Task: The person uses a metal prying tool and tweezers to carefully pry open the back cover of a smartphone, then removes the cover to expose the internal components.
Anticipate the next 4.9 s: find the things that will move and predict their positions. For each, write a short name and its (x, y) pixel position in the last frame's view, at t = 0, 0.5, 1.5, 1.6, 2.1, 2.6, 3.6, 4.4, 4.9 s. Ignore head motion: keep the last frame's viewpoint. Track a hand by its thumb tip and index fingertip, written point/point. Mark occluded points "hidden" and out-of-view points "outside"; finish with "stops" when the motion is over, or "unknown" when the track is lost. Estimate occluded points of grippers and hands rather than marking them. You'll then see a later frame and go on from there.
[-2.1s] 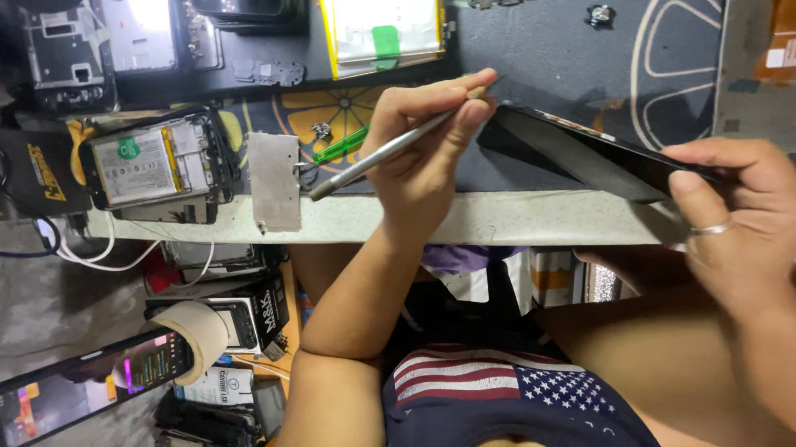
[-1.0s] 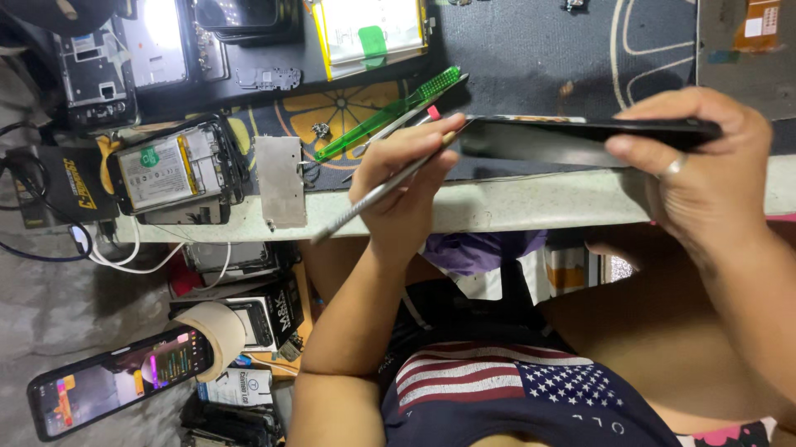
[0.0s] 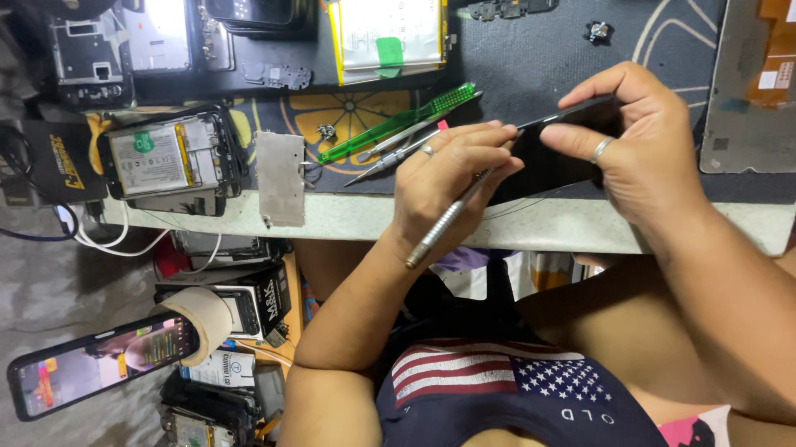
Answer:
black smartphone: (545, 159) (546, 164) (556, 164) (556, 163) (546, 167) (540, 166) (541, 170) (528, 169) (547, 170)
silver craft knife with ribbed handle: (456, 209) (464, 189) (498, 234) (497, 233) (471, 165) (466, 126) (479, 146) (469, 89) (483, 209)
left hand: (519, 163)/(501, 153) (532, 151)/(513, 141) (541, 163)/(541, 150) (539, 163)/(542, 150) (545, 142)/(521, 139) (541, 125)/(516, 125) (551, 129)/(517, 131) (550, 115)/(519, 110) (540, 147)/(524, 154)
right hand: (550, 136)/(571, 106) (549, 131)/(559, 107) (550, 130)/(561, 118) (551, 131)/(562, 119) (547, 133)/(563, 125) (543, 133)/(559, 125) stops

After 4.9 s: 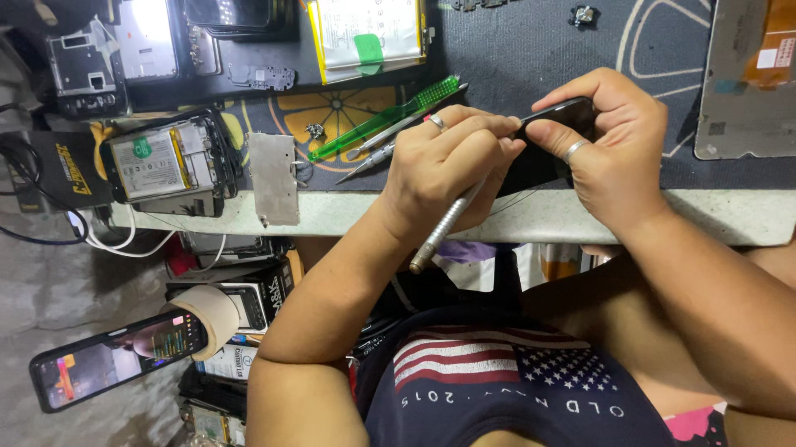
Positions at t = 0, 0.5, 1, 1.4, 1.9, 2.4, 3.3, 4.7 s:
black smartphone: (535, 161) (535, 164) (534, 164) (536, 161) (531, 163) (553, 159) (525, 161) (517, 174)
silver craft knife with ribbed handle: (460, 206) (459, 202) (458, 179) (469, 165) (457, 156) (500, 223) (441, 163) (420, 184)
left hand: (518, 140)/(500, 148) (527, 135)/(515, 135) (529, 140)/(516, 129) (527, 135)/(510, 139) (537, 131)/(511, 128) (524, 151)/(515, 160) (524, 146)/(495, 132) (484, 155)/(468, 149)
right hand: (530, 125)/(545, 119) (534, 125)/(553, 117) (535, 128)/(552, 119) (537, 123)/(555, 116) (535, 125)/(551, 115) (540, 120)/(555, 113) (533, 128)/(552, 118) (534, 123)/(554, 92)

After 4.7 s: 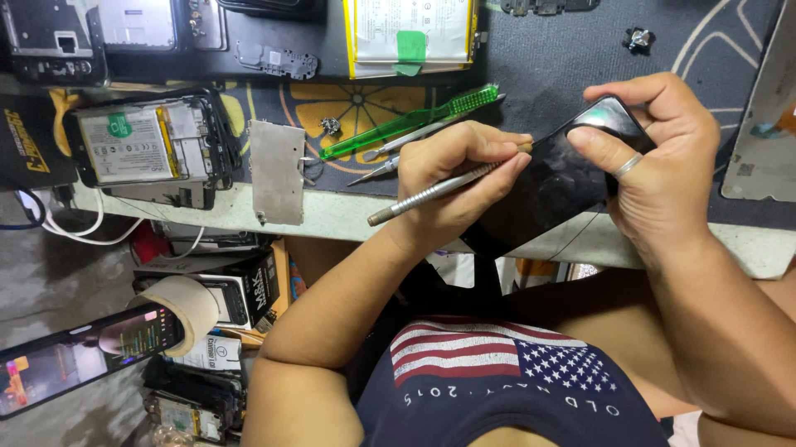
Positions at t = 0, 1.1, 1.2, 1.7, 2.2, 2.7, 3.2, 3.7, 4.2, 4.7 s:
black smartphone: (547, 184) (563, 183) (561, 184) (558, 192) (556, 199) (558, 199) (554, 197) (561, 193) (566, 189) (572, 192)
silver craft knife with ribbed handle: (448, 186) (478, 227) (468, 202) (464, 185) (451, 159) (449, 153) (452, 180) (460, 197) (459, 199) (481, 233)
left hand: (521, 162)/(504, 155) (540, 159)/(516, 168) (538, 157)/(510, 160) (542, 165)/(521, 155) (527, 162)/(506, 160) (533, 161)/(507, 159) (538, 169)/(516, 159) (539, 170)/(511, 167) (540, 169)/(507, 169) (551, 177)/(533, 180)
right hand: (573, 133)/(599, 102) (574, 140)/(606, 107) (569, 134)/(597, 110) (568, 139)/(596, 117) (573, 149)/(595, 129) (581, 150)/(600, 129) (577, 141)/(599, 117) (581, 134)/(605, 108) (587, 138)/(607, 113) (588, 135)/(617, 108)

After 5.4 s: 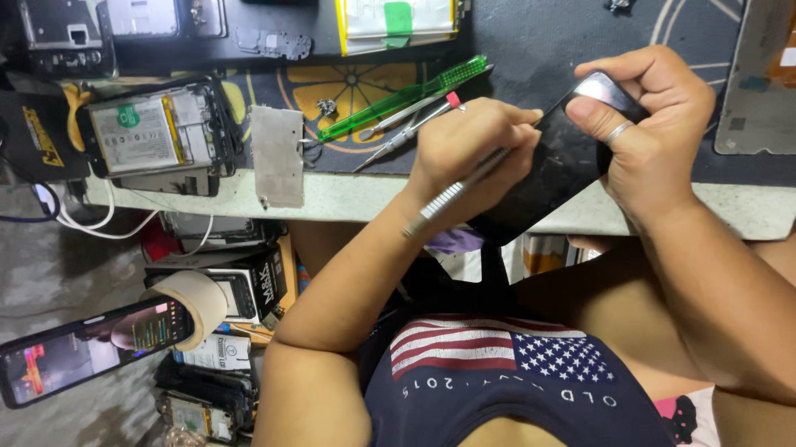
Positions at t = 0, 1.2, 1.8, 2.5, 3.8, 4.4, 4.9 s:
black smartphone: (557, 164) (556, 169) (554, 177) (452, 118) (533, 123) (528, 130) (536, 141)
silver craft knife with ribbed handle: (463, 185) (456, 130) (497, 79) (707, 127) hidden (676, 133) (734, 138)
thin double-ended metal prying tool: (417, 107) (417, 107) (417, 107) (417, 107) (417, 107) (379, 102) (343, 172)
left hand: (534, 141)/(509, 141) (533, 133)/(514, 130) (541, 119)/(523, 80) (607, 147)/(659, 100) (362, 158)/(352, 144) (339, 124)/(334, 128) (390, 183)/(385, 156)
right hand: (570, 103)/(595, 79) (572, 117)/(590, 88) (588, 132)/(601, 101) (596, 128)/(645, 106) (631, 129)/(611, 119) (648, 136)/(626, 144) (656, 135)/(649, 126)

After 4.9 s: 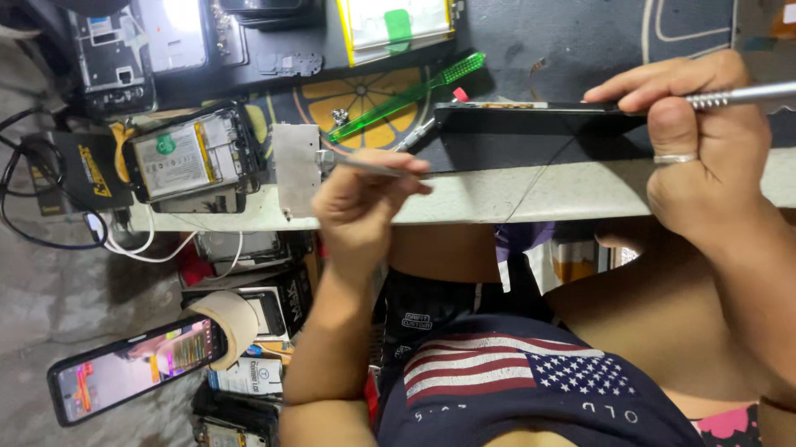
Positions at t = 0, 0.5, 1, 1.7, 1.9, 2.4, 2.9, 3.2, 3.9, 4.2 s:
black smartphone: (547, 124) (583, 119) (586, 120) (584, 123) (583, 119) (574, 120) (564, 117) stops
silver craft knife with ribbed handle: (740, 96) (774, 97) (766, 120) (760, 128) (758, 135) (740, 134) (723, 136) (714, 141) stops
thin double-ended metal prying tool: (371, 166) (493, 176) (507, 189) (513, 182) (504, 172) (466, 159) (472, 156) stops
left hand: (414, 175)/(407, 150) (564, 156)/(539, 147) (566, 160)/(536, 170) (565, 159)/(538, 162) (560, 156)/(527, 154) (523, 147)/(489, 143) (530, 146)/(496, 139) (531, 150)/(497, 144) (525, 148)/(479, 131) (528, 149)/(486, 142)
right hand: (661, 101)/(656, 98) (665, 101)/(657, 102) (662, 122)/(652, 115) (658, 132)/(646, 124) (645, 135)/(640, 123) (618, 129)/(637, 114) (601, 134)/(617, 117) (585, 139)/(600, 125) (584, 132)/(602, 130) (587, 134)/(606, 131)

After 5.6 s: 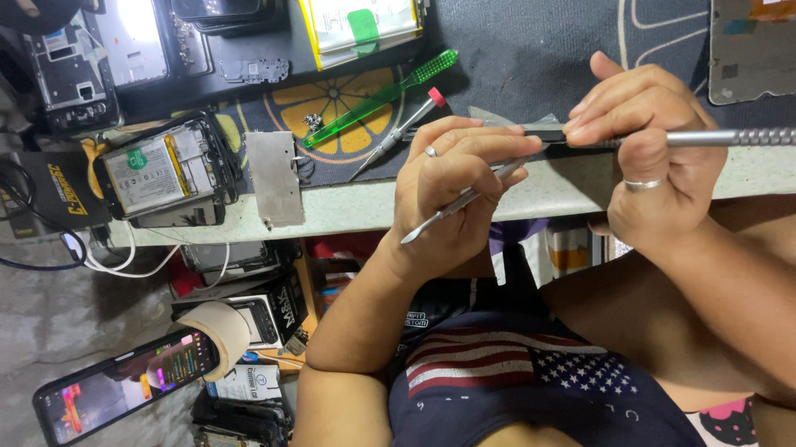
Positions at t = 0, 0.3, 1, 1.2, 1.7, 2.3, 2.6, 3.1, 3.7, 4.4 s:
black smartphone: (541, 135) (544, 136) (534, 131) (538, 131) (566, 135) (572, 136) (577, 137) (558, 134) (546, 139) (576, 134)
silver craft knife with ribbed handle: (699, 138) (699, 137) (706, 114) (710, 116) (736, 116) (748, 119) (749, 117) (752, 105) (752, 96) (753, 97)
thin double-ended metal prying tool: (470, 195) (477, 200) (546, 167) (567, 156) (514, 136) (497, 180) (498, 182) (531, 228) (599, 253) (494, 186)
left hand: (524, 173)/(489, 178) (529, 173)/(497, 179) (539, 153)/(557, 134) (558, 139)/(567, 118) (544, 136)/(528, 120) (548, 161)/(531, 152) (556, 164)/(528, 155) (567, 186)/(555, 187) (585, 193)/(584, 177) (552, 169)/(541, 161)
right hand: (645, 148)/(586, 140) (640, 145)/(589, 140) (624, 114)/(589, 134) (622, 114)/(589, 133) (662, 123)/(602, 133) (671, 119)/(614, 132) (668, 119)/(611, 131) (664, 112)/(607, 136) (667, 102)/(605, 136) (669, 100)/(608, 136)

